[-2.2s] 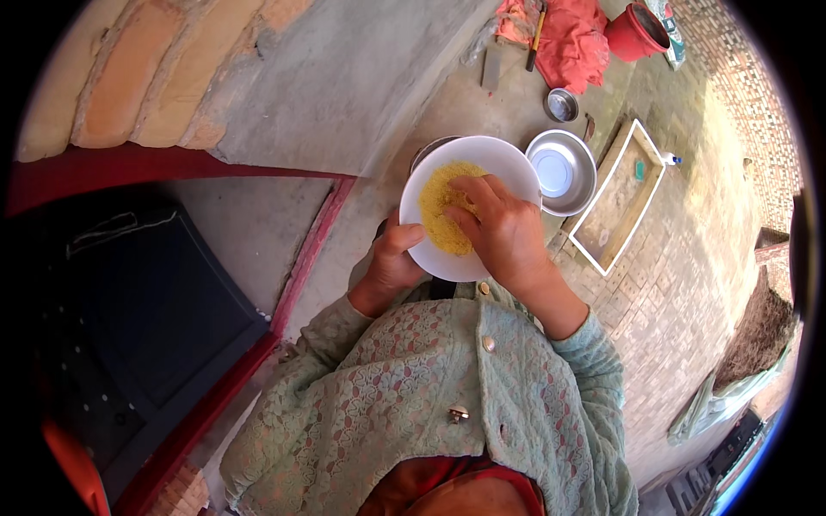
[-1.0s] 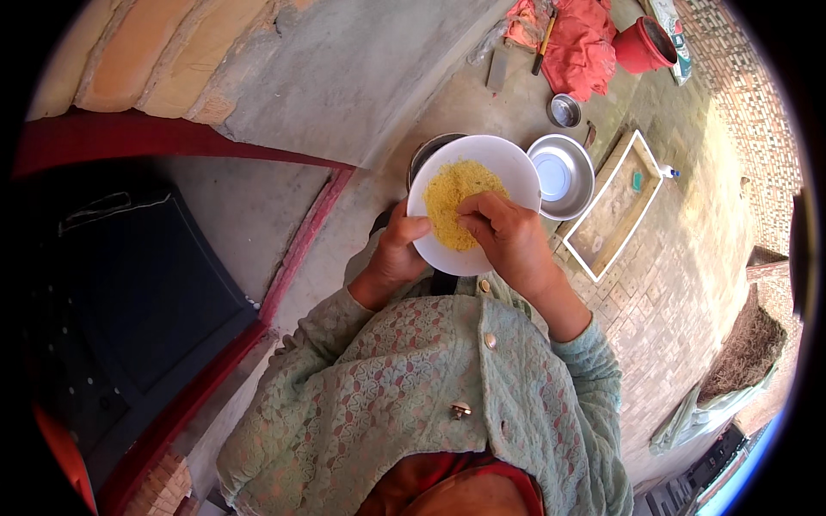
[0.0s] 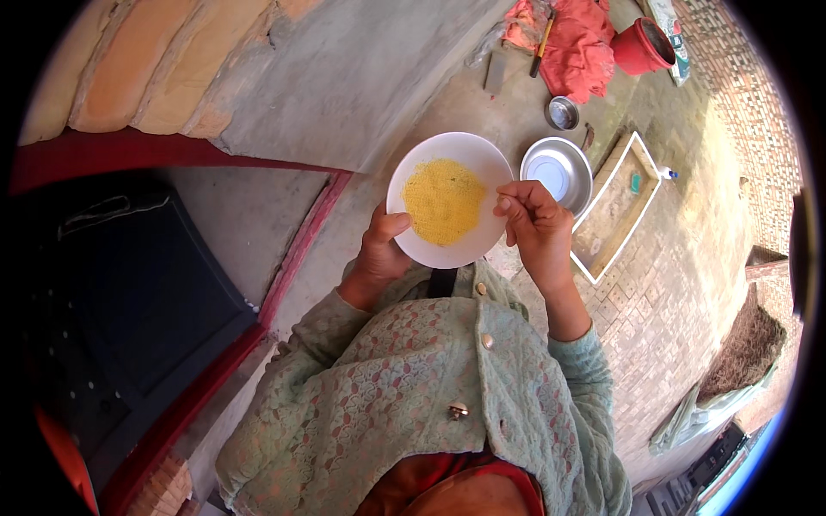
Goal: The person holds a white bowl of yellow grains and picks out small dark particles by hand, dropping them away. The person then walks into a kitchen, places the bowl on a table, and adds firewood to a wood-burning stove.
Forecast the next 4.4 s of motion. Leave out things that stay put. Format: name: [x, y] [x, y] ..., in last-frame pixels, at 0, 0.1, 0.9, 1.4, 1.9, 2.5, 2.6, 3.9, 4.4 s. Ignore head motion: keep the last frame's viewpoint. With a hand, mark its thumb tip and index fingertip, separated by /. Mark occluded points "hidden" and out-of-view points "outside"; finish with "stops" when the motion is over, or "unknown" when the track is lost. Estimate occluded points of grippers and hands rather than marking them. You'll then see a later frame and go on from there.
right hand: [503, 201]/[503, 197] [508, 195]/[506, 192] [513, 199]/[512, 194] [485, 227]/[493, 206] [460, 247]/[464, 244] [525, 200]/[531, 196] [528, 201]/[534, 197] [437, 241]/[441, 232] [486, 213]/[479, 209]

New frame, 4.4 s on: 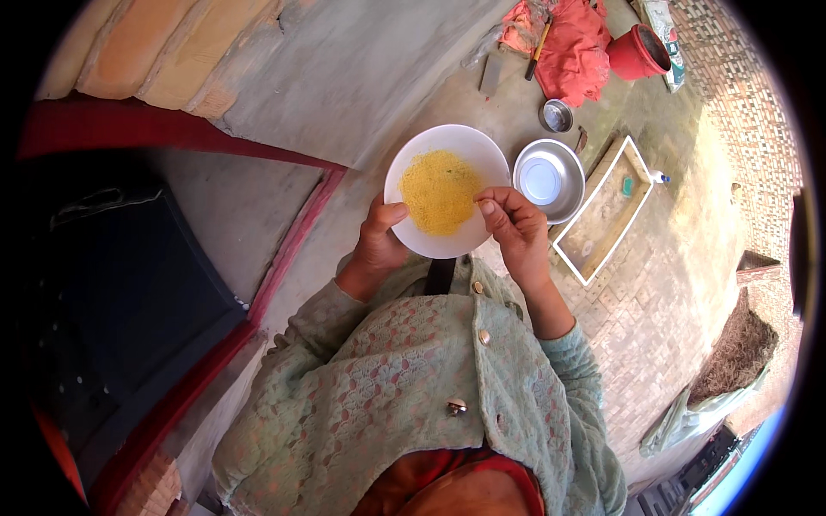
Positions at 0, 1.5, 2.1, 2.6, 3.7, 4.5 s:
right hand: [484, 203]/[478, 200] [458, 186]/[462, 179] [484, 192]/[471, 202] [497, 191]/[476, 201] [441, 220]/[450, 191] [455, 207]/[453, 194]

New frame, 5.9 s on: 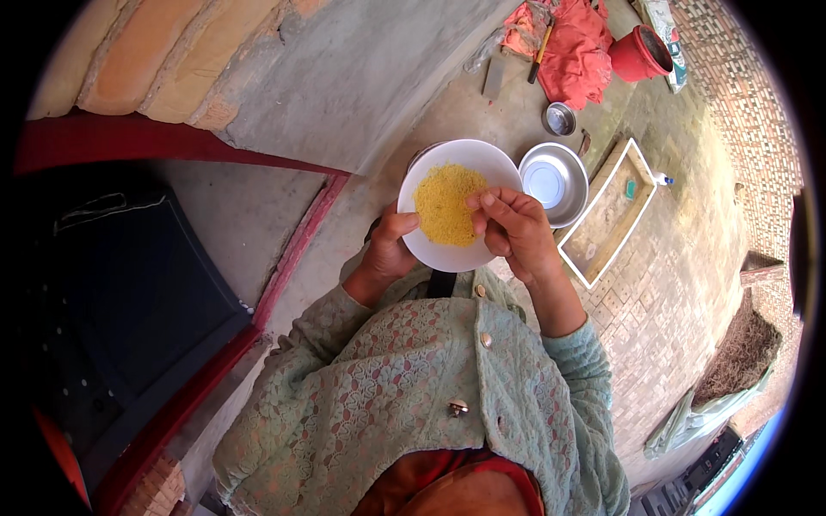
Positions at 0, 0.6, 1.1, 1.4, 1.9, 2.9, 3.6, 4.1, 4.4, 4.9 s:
white bowl of yellow grains: hidden [460, 205] [457, 203] [458, 204] [461, 208] [463, 204] [459, 202] [411, 178] [430, 185] [461, 198]
right hand: [490, 194]/[473, 205] [491, 200]/[476, 206] [490, 232]/[487, 224] [489, 238]/[485, 235] [486, 237]/[485, 240] [490, 215]/[479, 227] [507, 208]/[489, 219] [508, 215]/[512, 212] [485, 219]/[487, 208] [482, 221]/[486, 221]

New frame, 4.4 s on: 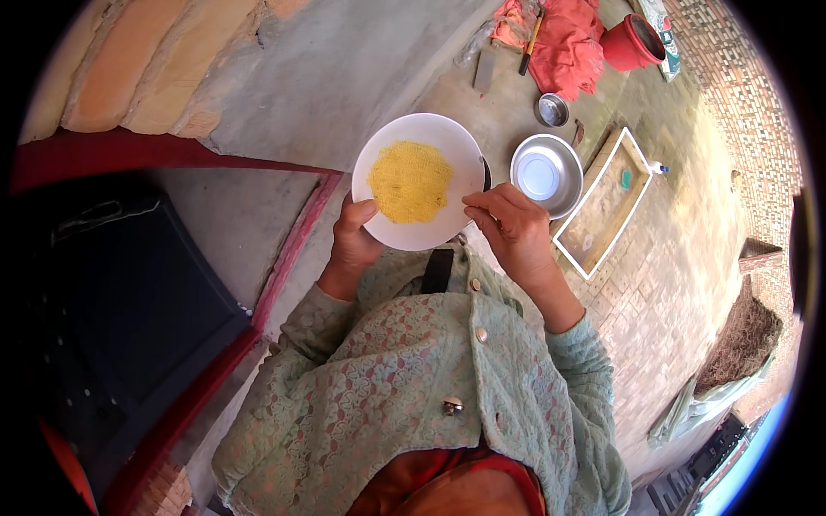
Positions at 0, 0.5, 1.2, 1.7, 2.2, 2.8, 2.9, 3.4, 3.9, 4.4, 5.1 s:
white bowl of yellow grains: [418, 182] [449, 194] [424, 182] [407, 175] [419, 182] [450, 192] stops
left hand: [368, 202]/[394, 163] [403, 210]/[430, 172] unknown
right hand: [475, 214]/[476, 202] [472, 216]/[476, 216] [507, 192]/[497, 204] [501, 190]/[493, 192] [482, 201]/[486, 192] [422, 217]/[422, 204] [421, 216]/[421, 204] [430, 206]/[431, 199] [437, 209]/[435, 197] [438, 203]/[441, 199] [488, 185]/[471, 191]

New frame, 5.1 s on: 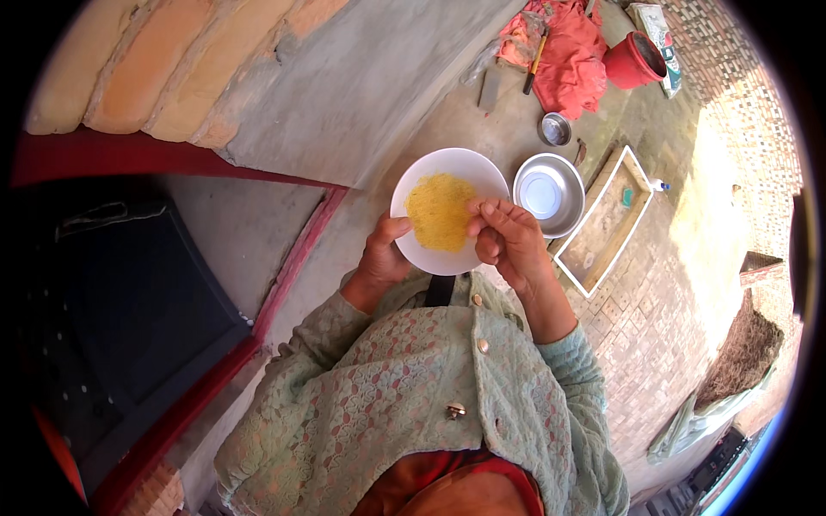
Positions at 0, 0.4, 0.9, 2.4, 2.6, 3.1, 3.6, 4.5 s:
white bowl of yellow grains: [450, 212] [429, 207] [426, 204] [426, 198] [438, 200] [450, 206] [447, 202] [441, 202]
left hand: [403, 218]/[433, 195] [383, 218]/[407, 187] [377, 218]/[404, 185] [379, 212]/[405, 179] [391, 213]/[418, 183] [403, 211]/[432, 192] [396, 207]/[428, 188] [393, 208]/[427, 186]
right hand: [490, 204]/[474, 210] [510, 204]/[494, 205] [496, 200]/[500, 197] [505, 213]/[513, 207] [446, 228]/[463, 189] [455, 205]/[450, 175] [449, 221]/[444, 209] [464, 213]/[466, 206]

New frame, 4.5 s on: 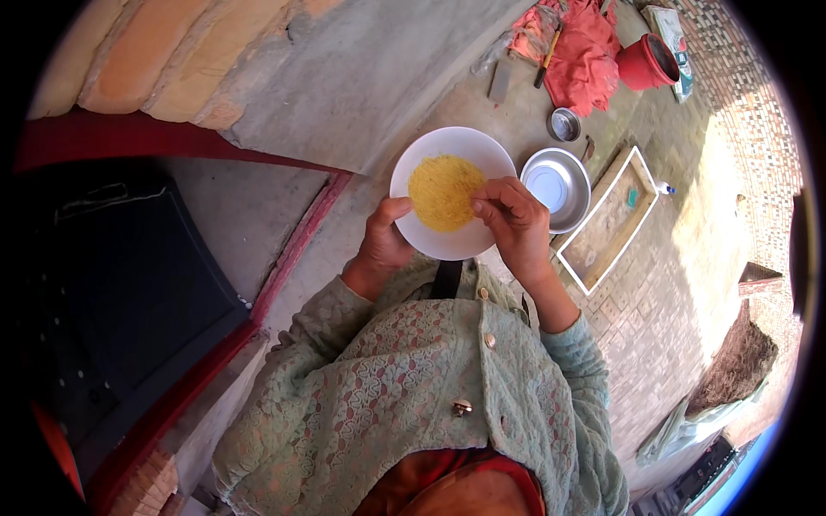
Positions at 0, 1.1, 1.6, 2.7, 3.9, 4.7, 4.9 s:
white bowl of yellow grains: [453, 193] [442, 196] [459, 207] [444, 201] [465, 212] [461, 210] [455, 207]
left hand: [404, 198]/[439, 176] [393, 206]/[421, 177] [410, 214]/[438, 190] [397, 209]/[426, 181] [418, 219]/[446, 190] [414, 217]/[445, 190] unknown
right hand: [476, 206]/[479, 199] [454, 226]/[453, 217] [457, 227]/[458, 223] [497, 209]/[499, 206] [451, 201]/[453, 193] [496, 197]/[480, 215] [505, 196]/[482, 214]

